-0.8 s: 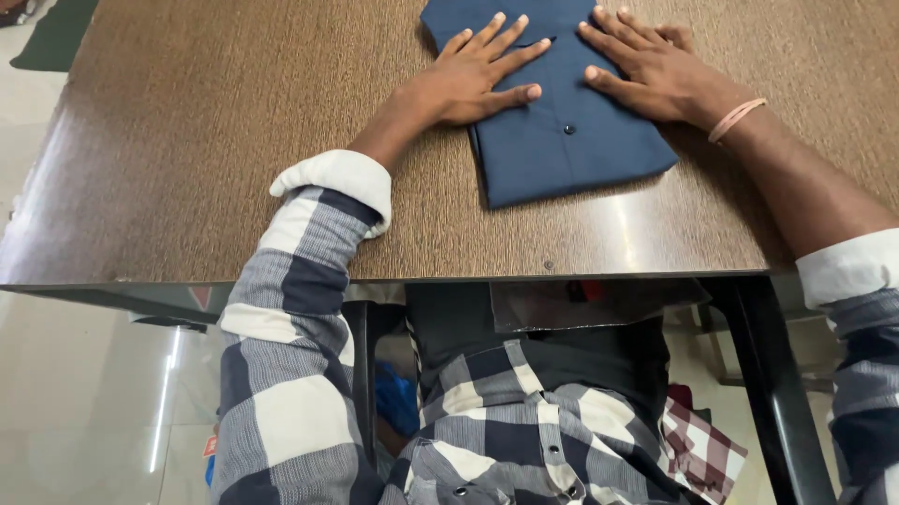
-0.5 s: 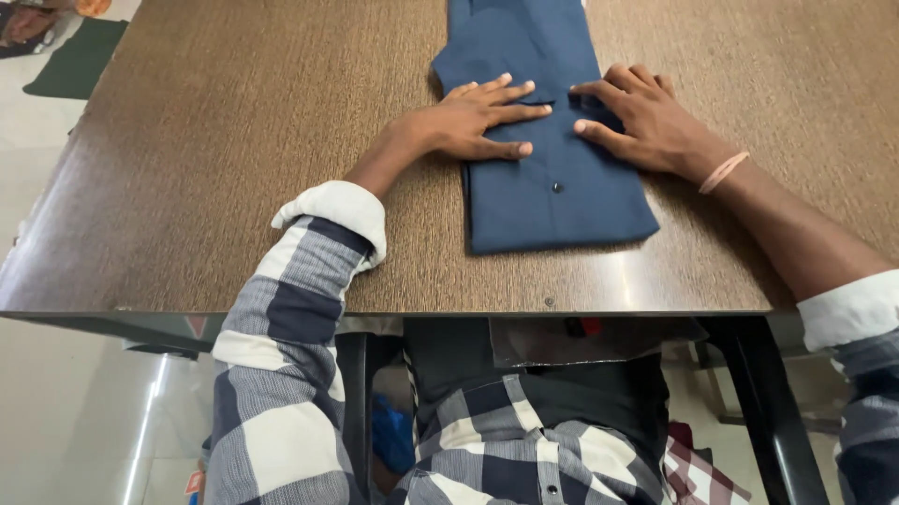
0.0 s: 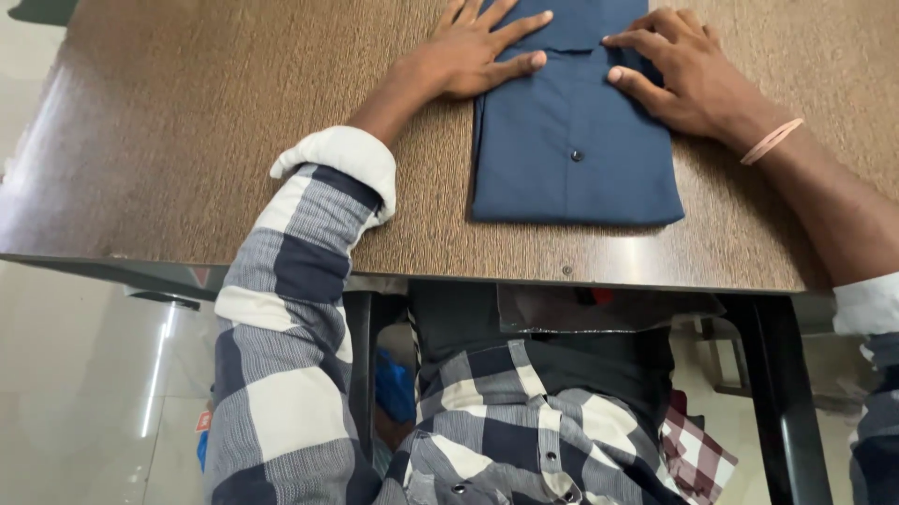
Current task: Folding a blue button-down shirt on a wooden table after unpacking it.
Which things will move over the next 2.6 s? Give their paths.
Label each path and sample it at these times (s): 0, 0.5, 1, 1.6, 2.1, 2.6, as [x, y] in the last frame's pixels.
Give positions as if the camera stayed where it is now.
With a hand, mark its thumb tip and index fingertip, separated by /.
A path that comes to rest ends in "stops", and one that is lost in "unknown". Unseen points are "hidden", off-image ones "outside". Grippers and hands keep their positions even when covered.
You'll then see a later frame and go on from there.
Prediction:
blue button-down shirt: [572, 87] [573, 89] [569, 86] [568, 90] [571, 92] [538, 106]
left hand: [543, 68]/[549, 15] [552, 62]/[545, 27] [552, 47]/[539, 31] [557, 54]/[540, 40] [555, 59]/[540, 44] [660, 403]/[659, 360]
right hand: [614, 80]/[611, 40] [609, 83]/[614, 47] [617, 71]/[616, 46] [617, 76]/[624, 58] [618, 73]/[618, 46] [590, 94]/[581, 62]

